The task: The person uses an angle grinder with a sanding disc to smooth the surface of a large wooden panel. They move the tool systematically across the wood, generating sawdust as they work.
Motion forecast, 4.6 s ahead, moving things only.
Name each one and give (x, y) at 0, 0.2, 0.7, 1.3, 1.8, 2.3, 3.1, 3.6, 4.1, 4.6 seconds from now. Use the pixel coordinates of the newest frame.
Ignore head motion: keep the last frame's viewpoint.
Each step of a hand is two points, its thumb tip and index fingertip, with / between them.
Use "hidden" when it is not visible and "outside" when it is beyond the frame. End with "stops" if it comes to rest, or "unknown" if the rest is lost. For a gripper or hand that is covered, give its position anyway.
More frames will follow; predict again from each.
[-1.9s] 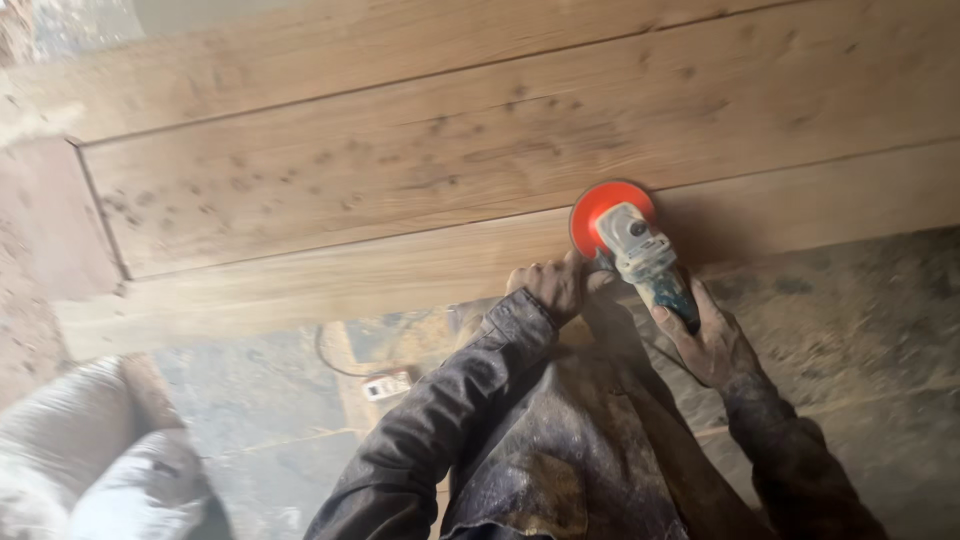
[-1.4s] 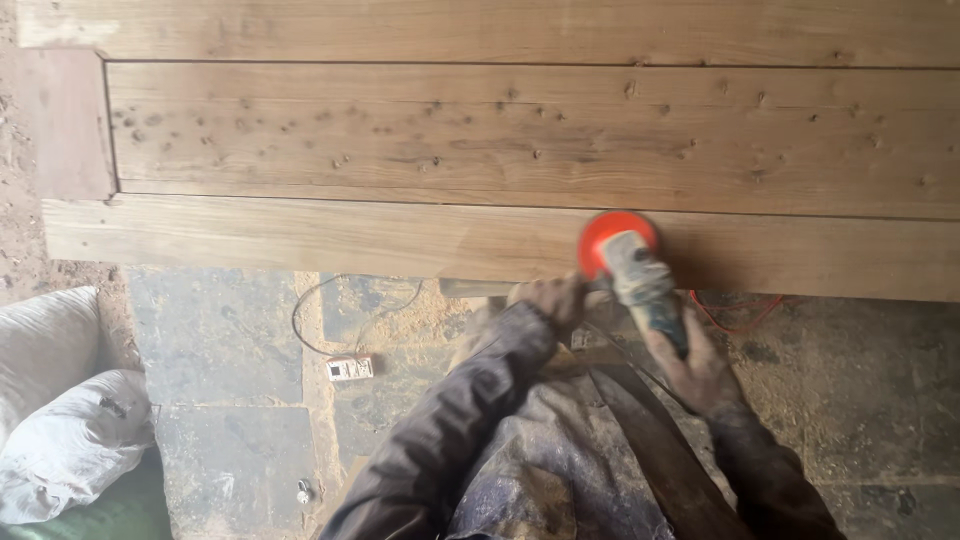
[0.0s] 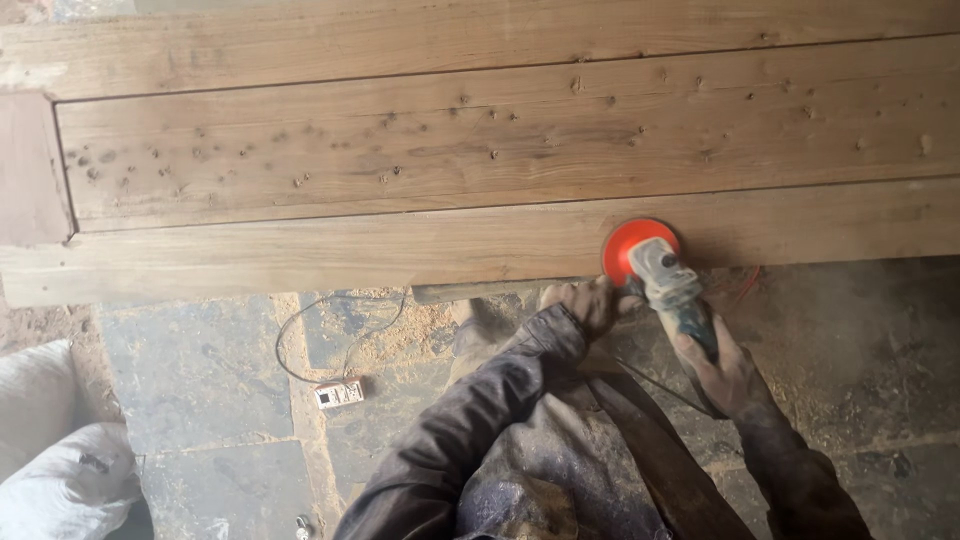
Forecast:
angle grinder with orange sanding disc: (662, 280) (619, 285) (402, 308) (603, 294) (472, 307) (542, 314) (683, 285) (520, 263) (659, 248) (830, 230)
left hand: (635, 301)/(597, 298) (591, 318)/(558, 308) (359, 367)/(379, 335) (571, 320)/(542, 308) (452, 335)/(438, 340) (516, 345)/(496, 337) (639, 312)/(629, 288) (503, 297)/(479, 298) (632, 273)/(603, 261) (788, 255)/(751, 241)
right hand: (683, 335)/(696, 307) (644, 342)/(657, 312) (465, 366)/(430, 335) (630, 349)/(642, 323) (511, 354)/(526, 327) (569, 366)/(591, 324) (707, 345)/(712, 324) (559, 311)/(573, 271) (695, 304)/(708, 276) (854, 283)/(855, 261)

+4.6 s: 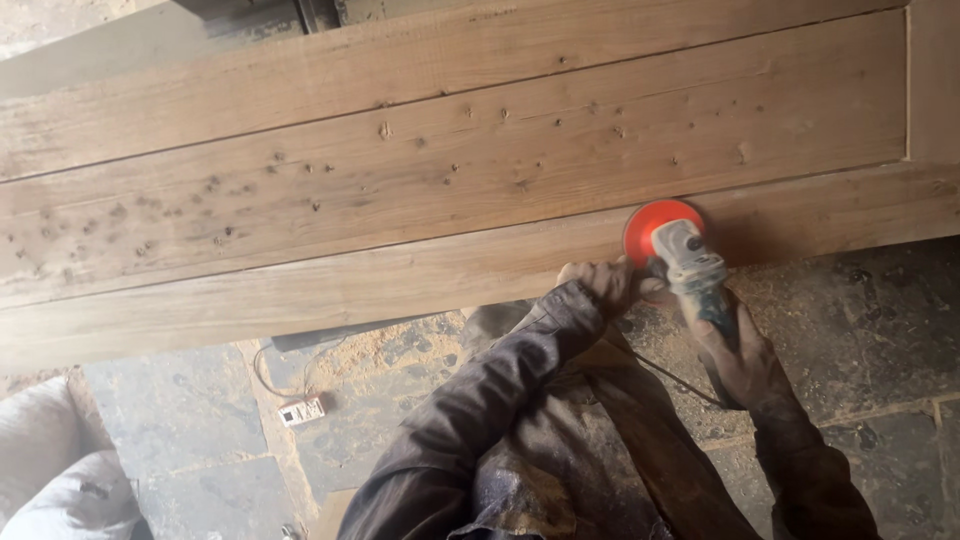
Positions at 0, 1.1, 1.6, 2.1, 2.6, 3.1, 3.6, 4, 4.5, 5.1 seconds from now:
angle grinder with orange sanding disc: (687, 264) (555, 275) (704, 268) (712, 273) (504, 304) (630, 289) (755, 283) (571, 308) (675, 308) (752, 303)
left hand: (649, 290)/(617, 277) (526, 304)/(502, 296) (673, 290)/(645, 267) (687, 303)/(655, 283) (493, 338)/(471, 350) (609, 319)/(579, 316) (731, 307)/(687, 292) (553, 340)/(529, 337) (651, 339)/(627, 328) (720, 328)/(690, 311)
right hand: (705, 319)/(720, 291) (589, 334)/(603, 304) (723, 326)/(740, 295) (734, 330)/(738, 310) (549, 345)/(552, 307) (675, 343)/(681, 321) (783, 337)/(787, 318) (617, 356)/(619, 318) (713, 367)/(721, 340) (781, 360)/(783, 336)

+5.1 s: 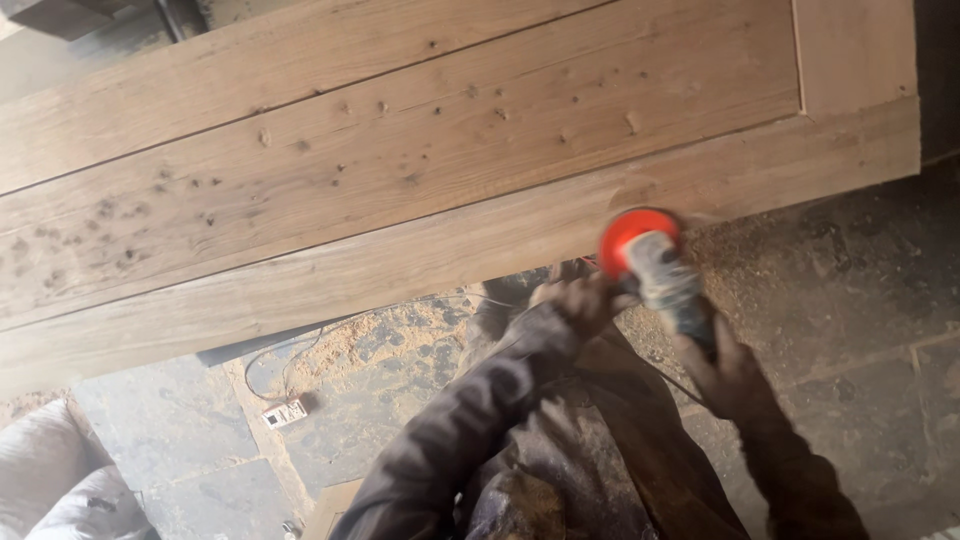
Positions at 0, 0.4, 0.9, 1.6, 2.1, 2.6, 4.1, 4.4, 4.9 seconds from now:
angle grinder with orange sanding disc: (662, 278) (468, 286) (501, 264) (814, 193) (752, 191) (621, 217) (904, 163) (924, 130) (890, 166)
left hand: (630, 306)/(607, 289) (453, 319)/(432, 329) (476, 296)/(453, 296) (780, 217)/(731, 195) (714, 225)/(692, 201) (594, 248)/(570, 245) (849, 192)/(828, 171) (882, 157)/(841, 140) (831, 199)/(823, 178)
right hand: (686, 335)/(697, 308) (504, 335)/(508, 284) (543, 319)/(531, 292) (824, 253)/(835, 231) (771, 250)/(770, 226) (661, 271)/(675, 242) (929, 238)/(905, 212) (922, 206)/(900, 183) (928, 226)/(919, 194)

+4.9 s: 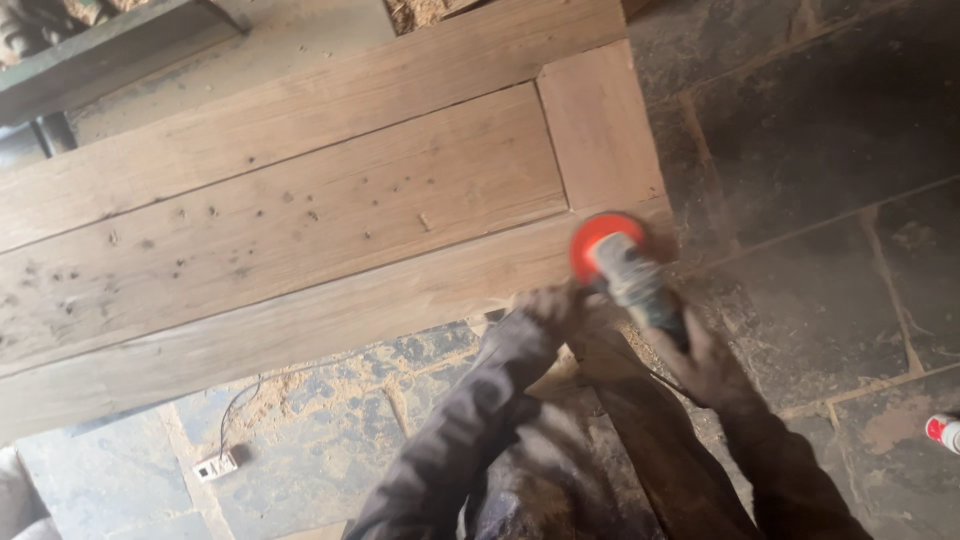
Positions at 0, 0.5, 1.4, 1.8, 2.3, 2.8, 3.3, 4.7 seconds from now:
angle grinder with orange sanding disc: (629, 276) (422, 306) (659, 259) (694, 250) (697, 247) (536, 304) (590, 308) (644, 197)
left hand: (586, 306)/(577, 287) (412, 343)/(396, 356) (600, 280)/(619, 264) (638, 280)/(662, 249) (634, 258)/(666, 236) (513, 341)/(498, 336) (560, 360)/(542, 358) (613, 213)/(588, 206)
right hand: (658, 333)/(662, 299) (464, 347)/(467, 298) (690, 319)/(695, 298) (710, 305)/(715, 283) (701, 310)/(704, 275) (579, 352)/(559, 326) (628, 359)/(638, 320) (659, 268)/(669, 237)

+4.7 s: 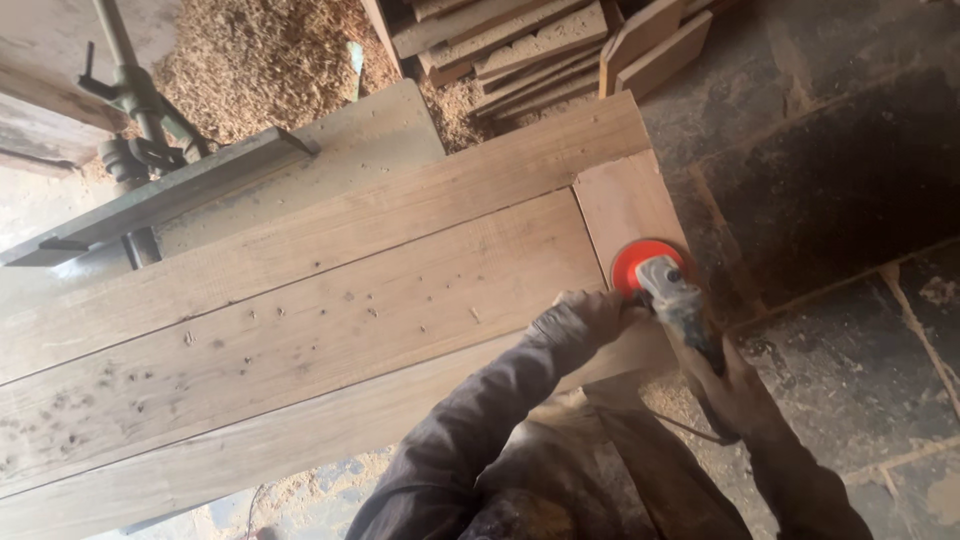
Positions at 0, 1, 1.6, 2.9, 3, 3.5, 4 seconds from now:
angle grinder with orange sanding disc: (669, 295) (660, 265) (711, 391) (637, 415) (662, 412) (759, 402) (746, 353)
left hand: (642, 314)/(616, 304) (623, 283)/(603, 272) (701, 495)/(702, 431) (621, 449)/(592, 436) (641, 447)/(613, 431) (734, 435)/(696, 408) (725, 381)/(682, 362)
right hand: (690, 362)/(696, 329) (681, 314)/(697, 283) (749, 457)/(753, 419) (685, 473)/(693, 434) (705, 471)/(714, 434) (779, 479)/(762, 449) (766, 408)/(765, 378)

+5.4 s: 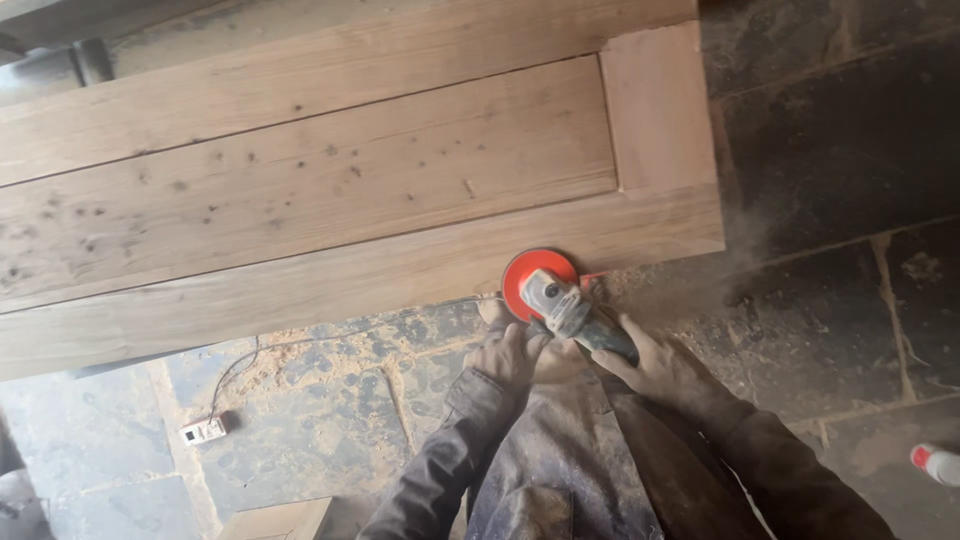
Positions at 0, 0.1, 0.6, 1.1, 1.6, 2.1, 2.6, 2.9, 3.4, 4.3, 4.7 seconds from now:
angle grinder with orange sanding disc: (561, 305) (575, 308) (655, 300) (721, 292) (441, 283) (564, 256) (704, 240) (723, 248) (473, 282) (710, 233) (723, 90)
left hand: (542, 340)/(518, 340) (558, 341)/(531, 339) (629, 333)/(604, 324) (699, 320)/(668, 297) (418, 332)/(411, 323) (542, 289)/(515, 296) (673, 268)/(638, 251) (692, 273)/(658, 262) (440, 332)/(445, 309) (676, 249)/(639, 238) (686, 107)/(643, 106)
right hand: (602, 356)/(626, 316) (617, 362)/(643, 321) (693, 359)/(704, 329) (739, 361)/(740, 336) (489, 319)/(500, 274) (603, 304)/(614, 270) (728, 298)/(727, 277) (735, 315)/(751, 290) (511, 321)/(523, 278) (717, 297)/(731, 270) (719, 159)/(737, 132)

